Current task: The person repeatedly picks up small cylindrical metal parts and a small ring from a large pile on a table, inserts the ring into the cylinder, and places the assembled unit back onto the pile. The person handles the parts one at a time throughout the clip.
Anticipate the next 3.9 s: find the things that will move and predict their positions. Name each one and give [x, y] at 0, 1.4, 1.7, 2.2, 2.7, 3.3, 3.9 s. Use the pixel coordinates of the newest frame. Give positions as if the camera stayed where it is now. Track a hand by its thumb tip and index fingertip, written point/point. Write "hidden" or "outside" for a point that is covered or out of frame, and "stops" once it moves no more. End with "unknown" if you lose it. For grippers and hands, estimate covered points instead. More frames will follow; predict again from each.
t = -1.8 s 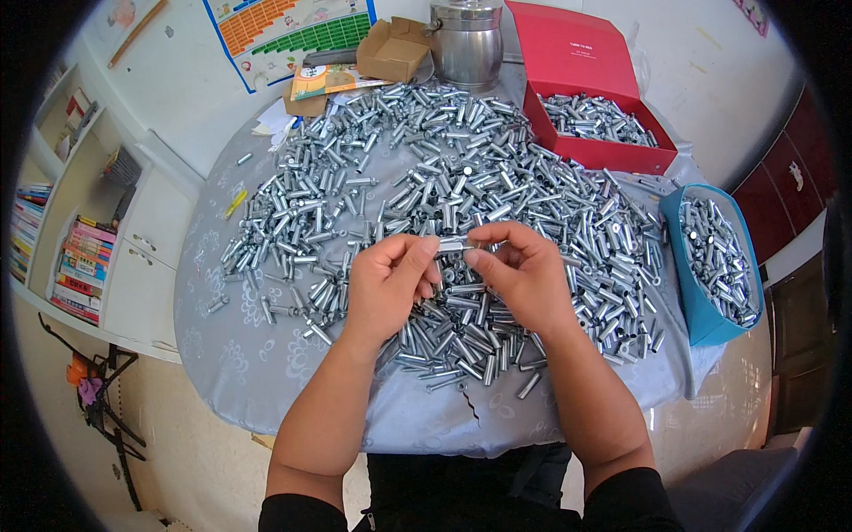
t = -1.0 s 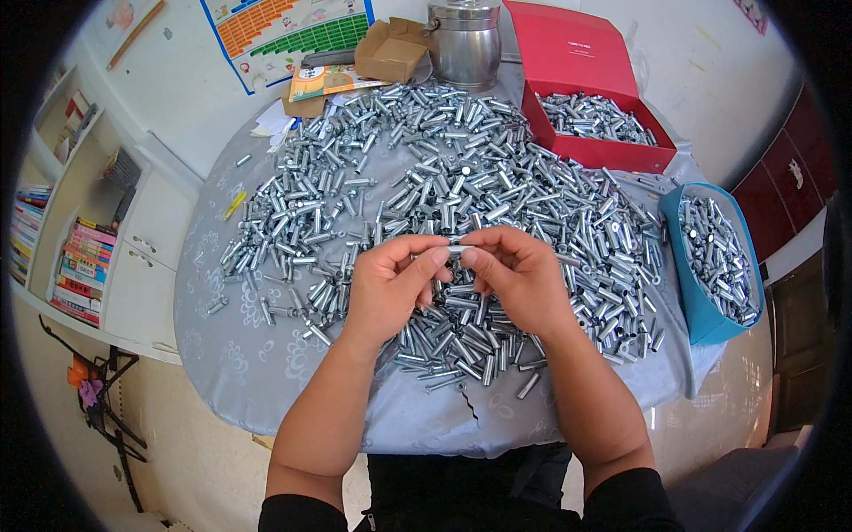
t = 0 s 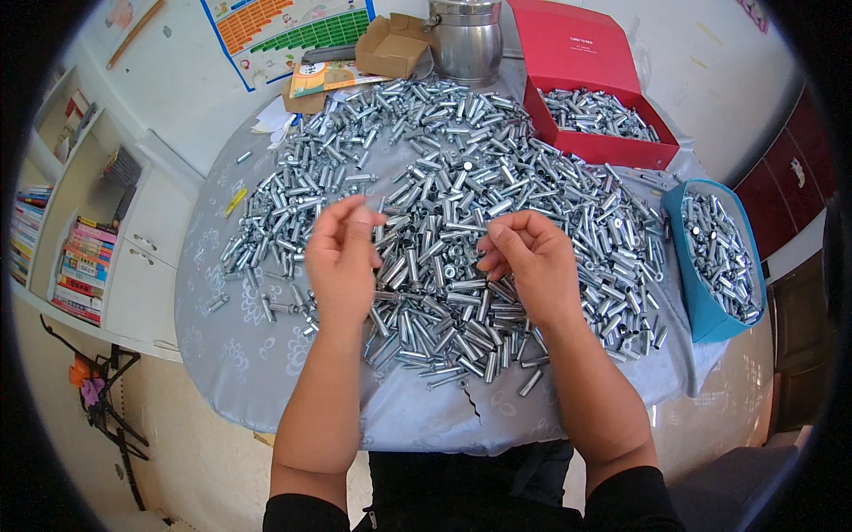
left hand: [369, 215]/[369, 201] [434, 248]/[438, 234] stops
right hand: [496, 229]/[493, 231] [482, 235]/[474, 235] [483, 237]/[475, 229] [481, 235]/[475, 224] [484, 235]/[476, 222] [480, 237]/[473, 232] [474, 258]/[473, 224]

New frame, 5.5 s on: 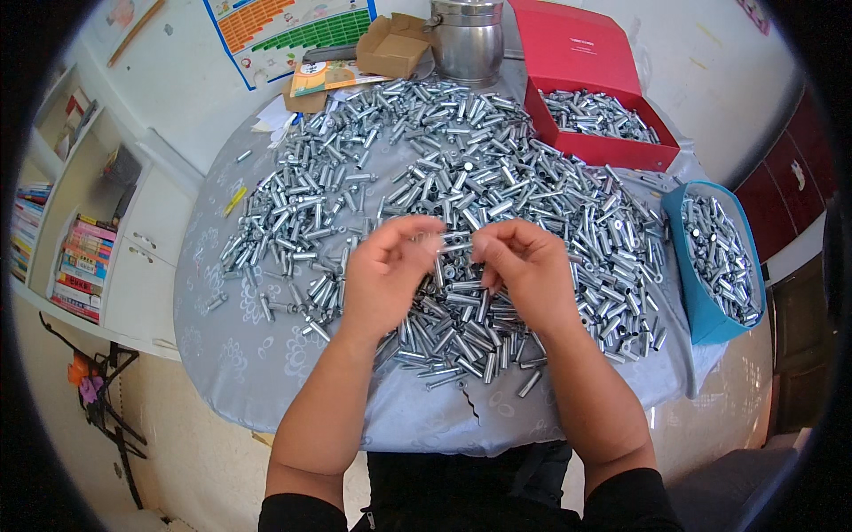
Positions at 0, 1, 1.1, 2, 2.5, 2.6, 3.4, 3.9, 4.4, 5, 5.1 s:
silver metal sleeve bolt: hidden [378, 265] [378, 265] [453, 242] [456, 238] [455, 238] [454, 238] [456, 238] [454, 238] [448, 240] [451, 244]
left hand: [423, 235]/[427, 231] [377, 270]/[375, 258] [377, 269]/[375, 257] [430, 248]/[437, 234] [430, 242]/[440, 234] [430, 241]/[440, 233] [431, 242]/[438, 234] [429, 241]/[439, 234] [427, 237]/[436, 233] stops
right hand: [483, 240]/[478, 241] [518, 217]/[512, 203] [518, 218]/[511, 204] [476, 242]/[474, 257] [481, 240]/[475, 235] [482, 237]/[477, 237] [478, 239]/[473, 232] [477, 242]/[472, 232] [477, 249]/[471, 237] [468, 259]/[467, 230] [465, 263]/[466, 234]

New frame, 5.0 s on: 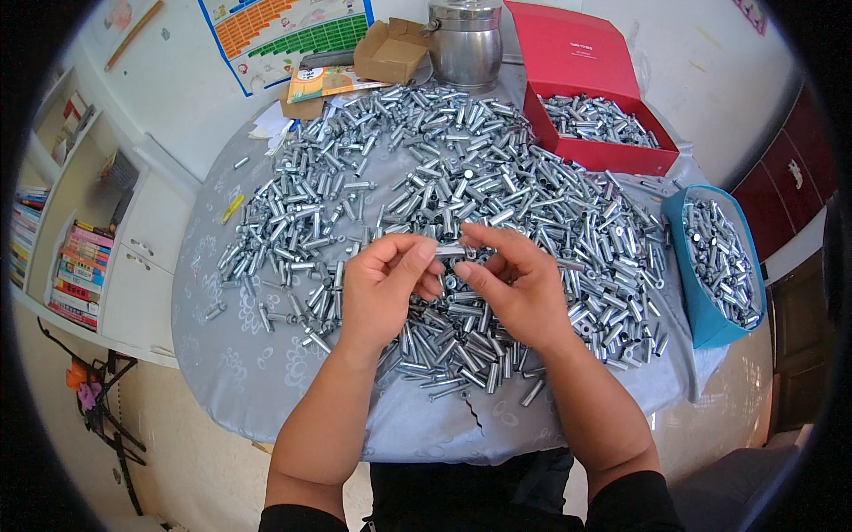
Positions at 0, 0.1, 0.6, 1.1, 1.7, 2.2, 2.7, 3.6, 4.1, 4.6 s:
silver metal sleeve bolt: [450, 250] [453, 254] [452, 247] [459, 241] [402, 237] hidden hidden hidden hidden hidden
silver metal sleeve bolt: hidden hidden hidden hidden hidden hidden [399, 247] [455, 251] stops
left hand: [424, 244]/[433, 248] [426, 245]/[435, 247] [428, 250]/[434, 242] [426, 250]/[429, 241] [407, 237]/[410, 227] [412, 285]/[409, 255] [404, 257]/[404, 239] [429, 251]/[436, 239] stops
right hand: [470, 269]/[470, 239] [468, 273]/[468, 243] [478, 261]/[478, 248] [485, 249]/[485, 238] [485, 249]/[480, 244] [551, 217]/[555, 192] [527, 223]/[518, 216] [474, 261]/[473, 244] stops

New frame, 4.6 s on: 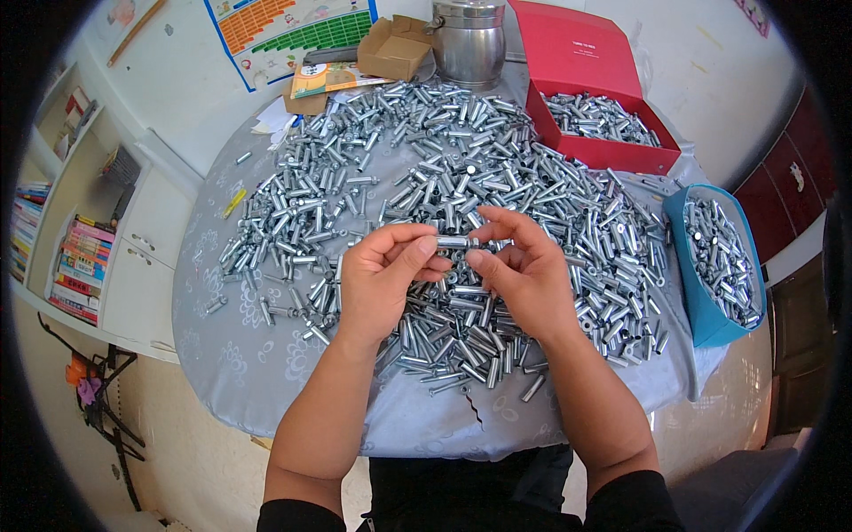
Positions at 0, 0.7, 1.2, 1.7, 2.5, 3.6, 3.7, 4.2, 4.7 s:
silver metal sleeve bolt: [453, 242] [449, 242] [448, 239] [460, 248] [398, 228] hidden hidden hidden hidden
left hand: [427, 240]/[433, 231] [423, 235]/[429, 231] [419, 234]/[425, 232] [437, 247]/[439, 240] [391, 224]/[396, 219] [438, 255]/[436, 237] [439, 255]/[437, 238] [425, 244]/[427, 246] [432, 247]/[433, 243]
right hand: [474, 253]/[475, 232] [482, 250]/[487, 214] [479, 252]/[482, 234] [472, 258]/[472, 241] [500, 237]/[498, 234] [477, 246]/[472, 264] [476, 247]/[472, 268] [475, 253]/[475, 230] [480, 243]/[476, 234]

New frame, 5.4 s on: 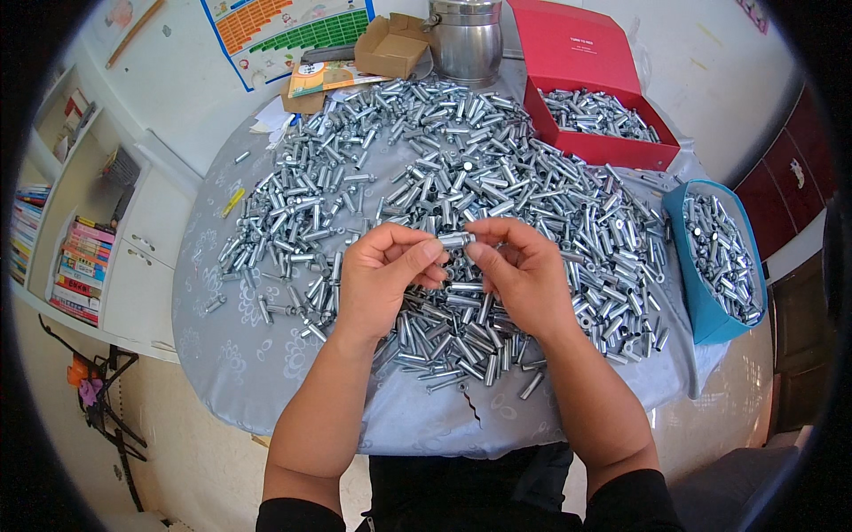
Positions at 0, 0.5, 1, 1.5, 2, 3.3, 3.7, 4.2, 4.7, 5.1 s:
left hand: [430, 244]/[431, 241] [430, 243]/[432, 241] [425, 237]/[428, 245] [422, 230]/[420, 259] [425, 235]/[427, 241] [429, 249]/[436, 238] [361, 233]/[362, 230] [382, 256]/[382, 232] [387, 233]/[390, 192] [396, 234]/[401, 201]
right hand: [471, 251]/[471, 232] [473, 250]/[471, 239] [473, 258]/[471, 241] [461, 269]/[461, 240] [471, 258]/[469, 239] [475, 246]/[472, 242] [561, 203]/[566, 187] [534, 212]/[526, 200] [500, 229]/[491, 222] [492, 234]/[484, 231]

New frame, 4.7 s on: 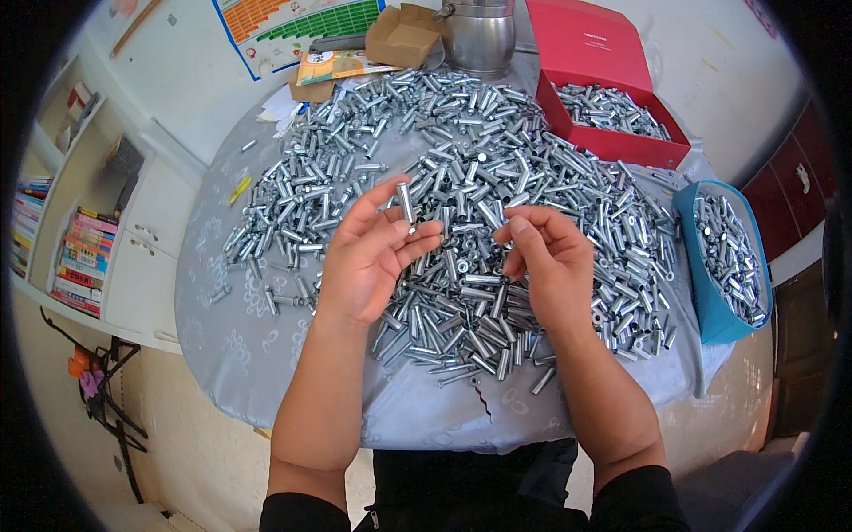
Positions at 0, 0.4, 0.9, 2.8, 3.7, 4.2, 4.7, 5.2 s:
silver metal sleeve bolt: [406, 205] [410, 210] [460, 230] [467, 230] [464, 228] [469, 227] stops
left hand: [401, 223]/[404, 181] [410, 225]/[415, 191] [447, 233]/[453, 216] [442, 233]/[453, 222] [440, 231]/[451, 222] [444, 233]/[450, 221] [456, 243]/[461, 230] [447, 237]/[453, 227]
right hand: [517, 221]/[507, 214] [509, 227]/[500, 223] [483, 242]/[478, 257] [493, 234]/[487, 229] [500, 234]/[499, 213] [499, 236]/[498, 222] [492, 236]/[489, 225] [510, 221]/[507, 212]

